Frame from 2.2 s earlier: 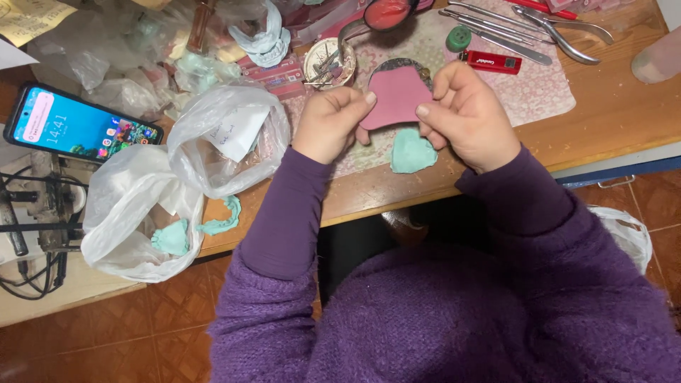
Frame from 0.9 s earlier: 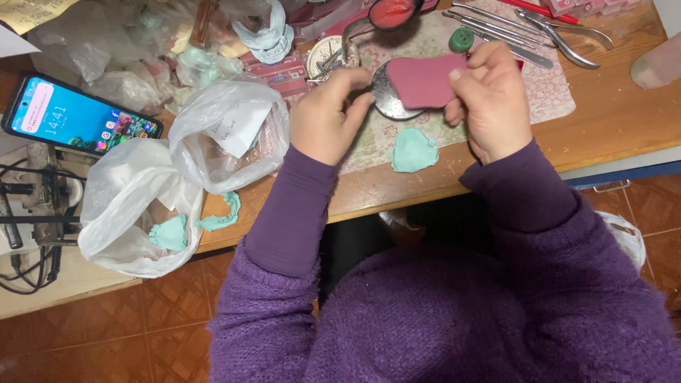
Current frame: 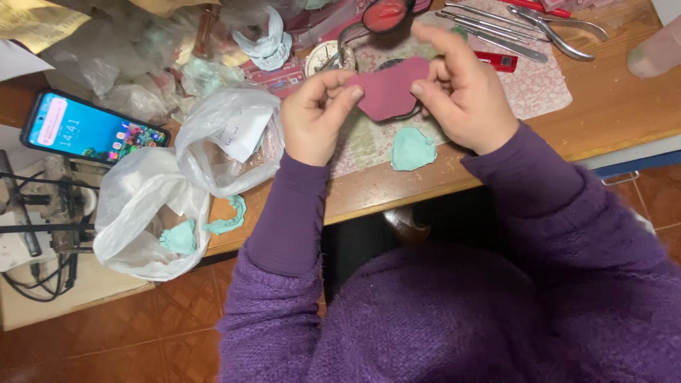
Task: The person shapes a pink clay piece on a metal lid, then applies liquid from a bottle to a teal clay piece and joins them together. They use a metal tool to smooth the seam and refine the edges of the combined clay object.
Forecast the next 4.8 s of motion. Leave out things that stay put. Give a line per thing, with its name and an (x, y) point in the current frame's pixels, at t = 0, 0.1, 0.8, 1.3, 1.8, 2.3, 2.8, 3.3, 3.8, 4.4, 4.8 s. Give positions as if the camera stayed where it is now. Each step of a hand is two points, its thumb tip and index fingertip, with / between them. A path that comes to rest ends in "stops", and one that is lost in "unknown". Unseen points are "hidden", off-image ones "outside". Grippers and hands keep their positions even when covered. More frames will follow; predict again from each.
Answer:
pink wax sheet: (388, 88) (398, 88) (406, 69) (391, 81) (423, 80) (388, 71) (412, 87) (403, 69) (386, 85) (395, 89) (397, 84)
left hand: (359, 93)/(352, 75) (369, 98)/(361, 89) (370, 89)/(370, 92) (358, 99)/(357, 92) (387, 99)/(384, 100) (353, 83)/(350, 89) (374, 104)/(371, 106) (364, 81)/(363, 91) (352, 98)/(353, 94) (355, 90)/(346, 80) (346, 84)/(339, 85)
right hand: (419, 89)/(418, 29) (429, 80)/(421, 57) (448, 71)/(445, 69) (433, 90)/(427, 88) (467, 80)/(467, 78) (430, 86)/(428, 85) (453, 90)/(456, 88) (445, 74)/(443, 76) (427, 100)/(427, 95) (430, 63)/(449, 53) (434, 62)/(456, 56)

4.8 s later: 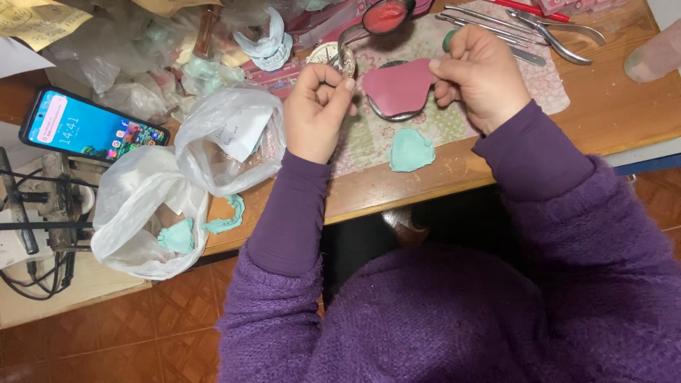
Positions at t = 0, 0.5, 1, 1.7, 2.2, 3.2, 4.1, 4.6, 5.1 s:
pink wax sheet: (399, 86) (411, 91) (398, 88) (399, 85) (386, 75) (391, 79) (387, 96) (389, 80) (418, 80)
left hand: (348, 86)/(341, 87) (351, 87)/(343, 90) (355, 90)/(352, 71) (368, 105)/(367, 96) (349, 87)/(352, 85) (355, 91)/(357, 85) (354, 92)/(348, 70) (359, 92)/(362, 74) (384, 103)/(383, 100)
right hand: (435, 65)/(457, 59) (446, 63)/(470, 60) (440, 66)/(463, 51) (445, 74)/(436, 64) (427, 79)/(428, 77) (433, 78)/(435, 80) (423, 73)/(442, 54) (427, 77)/(424, 68) (464, 64)/(461, 63)

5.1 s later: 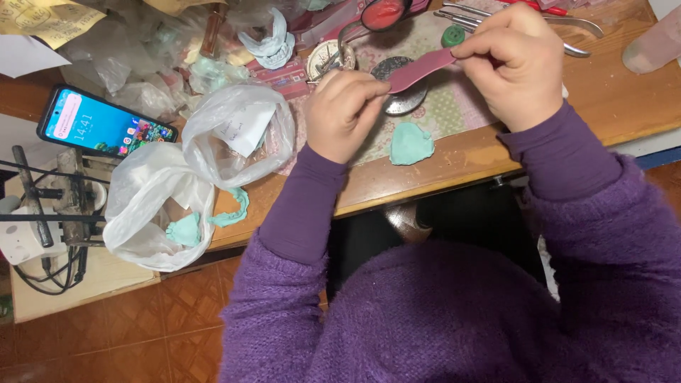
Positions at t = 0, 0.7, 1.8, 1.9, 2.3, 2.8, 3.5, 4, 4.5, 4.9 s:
pink wax sheet: (419, 70) (388, 69) (379, 70) (382, 68) (413, 69) (407, 67) (400, 113) (414, 134) (412, 131) (413, 127)
left hand: (385, 93)/(385, 89) (354, 78)/(353, 76) (350, 74)/(337, 37) (355, 75)/(349, 47) (380, 84)/(380, 81) (374, 77)/(369, 82) (364, 122)/(361, 124) (386, 150)/(388, 146) (385, 153)/(387, 150) (395, 160)/(407, 143)
right hand: (465, 55)/(461, 53) (430, 72)/(426, 72) (420, 75)/(412, 38) (426, 70)/(422, 58) (463, 50)/(457, 41) (451, 49)/(446, 47) (447, 91)/(447, 85) (448, 125)/(447, 126) (448, 133)/(444, 133) (428, 145)/(419, 130)

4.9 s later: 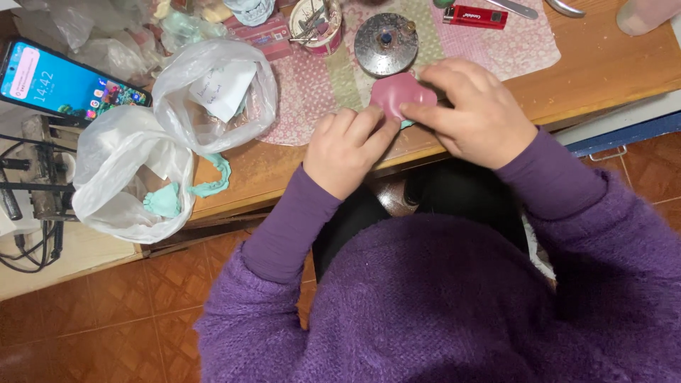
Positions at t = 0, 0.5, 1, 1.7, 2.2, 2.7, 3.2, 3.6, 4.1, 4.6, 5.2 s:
pink wax sheet: (400, 95) (395, 102) (415, 118) (430, 138) (419, 145) (417, 135) (416, 137) (415, 135) (410, 150) (416, 148) (396, 147)
teal dental cast: (405, 123) (409, 115) (413, 107) (416, 125) (408, 155) (397, 158) (416, 152) (418, 156) (378, 151) (403, 134) (381, 142)
left hand: (382, 131)/(394, 112) (389, 120)/(352, 71) (391, 129)/(378, 62) (404, 136)/(393, 100) (402, 136)/(379, 93) (393, 121)/(377, 85) (414, 162)/(409, 127) (413, 163)/(406, 130) (403, 159)/(396, 133) (414, 151)/(409, 136) (393, 146)/(394, 130)
right hand: (417, 114)/(407, 98) (413, 127)/(402, 107) (412, 130)/(422, 59) (413, 141)/(418, 118) (422, 123)/(410, 123) (427, 159)/(419, 132) (416, 156)/(421, 134) (415, 154)/(420, 133) (414, 172)/(404, 164) (422, 152)/(425, 106) (633, 57)/outside

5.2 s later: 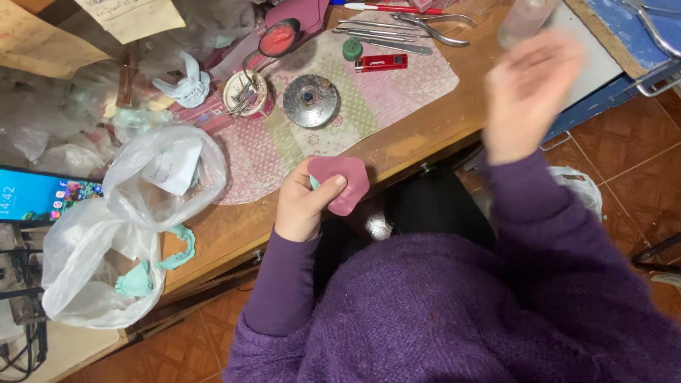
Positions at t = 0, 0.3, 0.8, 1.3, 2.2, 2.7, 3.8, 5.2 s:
pink wax sheet: (340, 183) (345, 183) (322, 169) (319, 166) (312, 166) (307, 163) (326, 174) (343, 205)
teal dental cast: (315, 183) (318, 182) (296, 171) (299, 167) (286, 168) (280, 167) (298, 171) (335, 216)
translucent plastic torch bottle: (527, 18) (525, 24) (409, 124) (355, 167) (360, 163) (354, 164) (484, 50) (441, 65)
left hand: (338, 183)/(335, 169) (343, 185)/(339, 170) (313, 177)/(312, 157) (317, 177)/(311, 155) (306, 176)/(299, 157) (297, 176)/(290, 156) (310, 183)/(309, 163) (341, 230)/(331, 192)
right hand: (500, 73)/(530, 38) (506, 38)/outside (402, 150)/(420, 109) (345, 190)/(360, 145) (351, 181)/(366, 145) (348, 183)/(362, 143) (473, 74)/(501, 33) (349, 224)/(343, 196)

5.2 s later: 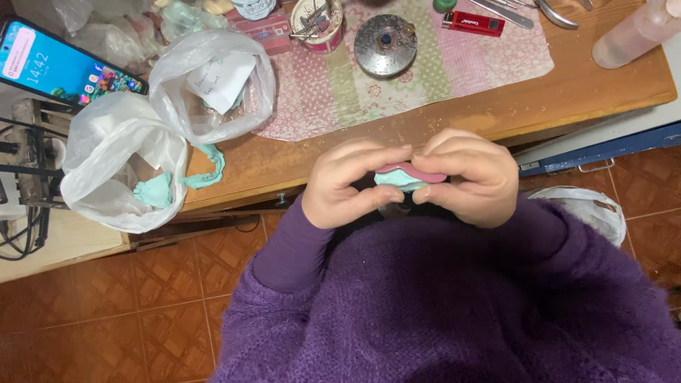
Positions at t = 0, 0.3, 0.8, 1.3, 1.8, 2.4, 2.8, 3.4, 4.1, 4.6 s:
pink wax sheet: (412, 171) (412, 186) (424, 186) (416, 187) (409, 176) (395, 167) (396, 184) (397, 174) (405, 182) (420, 205)
teal dental cast: (399, 181) (397, 192) (405, 180) (412, 168) (396, 186) (398, 179) (411, 185) (408, 195) (418, 188) (402, 216)
left hand: (402, 197)/(406, 153) (402, 202)/(411, 168) (415, 201)/(423, 184) (422, 197)/(435, 199) (412, 196)/(400, 139) (413, 199)/(402, 147) (414, 206)/(408, 162) (415, 207)/(412, 180) (423, 202)/(395, 174) (415, 206)/(427, 133)
right hand: (408, 194)/(414, 162) (405, 199)/(413, 174) (413, 206)/(418, 177) (436, 185)/(426, 181) (431, 187)/(423, 167) (413, 185)/(419, 142) (404, 189)/(408, 163) (409, 179)/(404, 173) (411, 181)/(409, 157) (459, 178)/(436, 158)

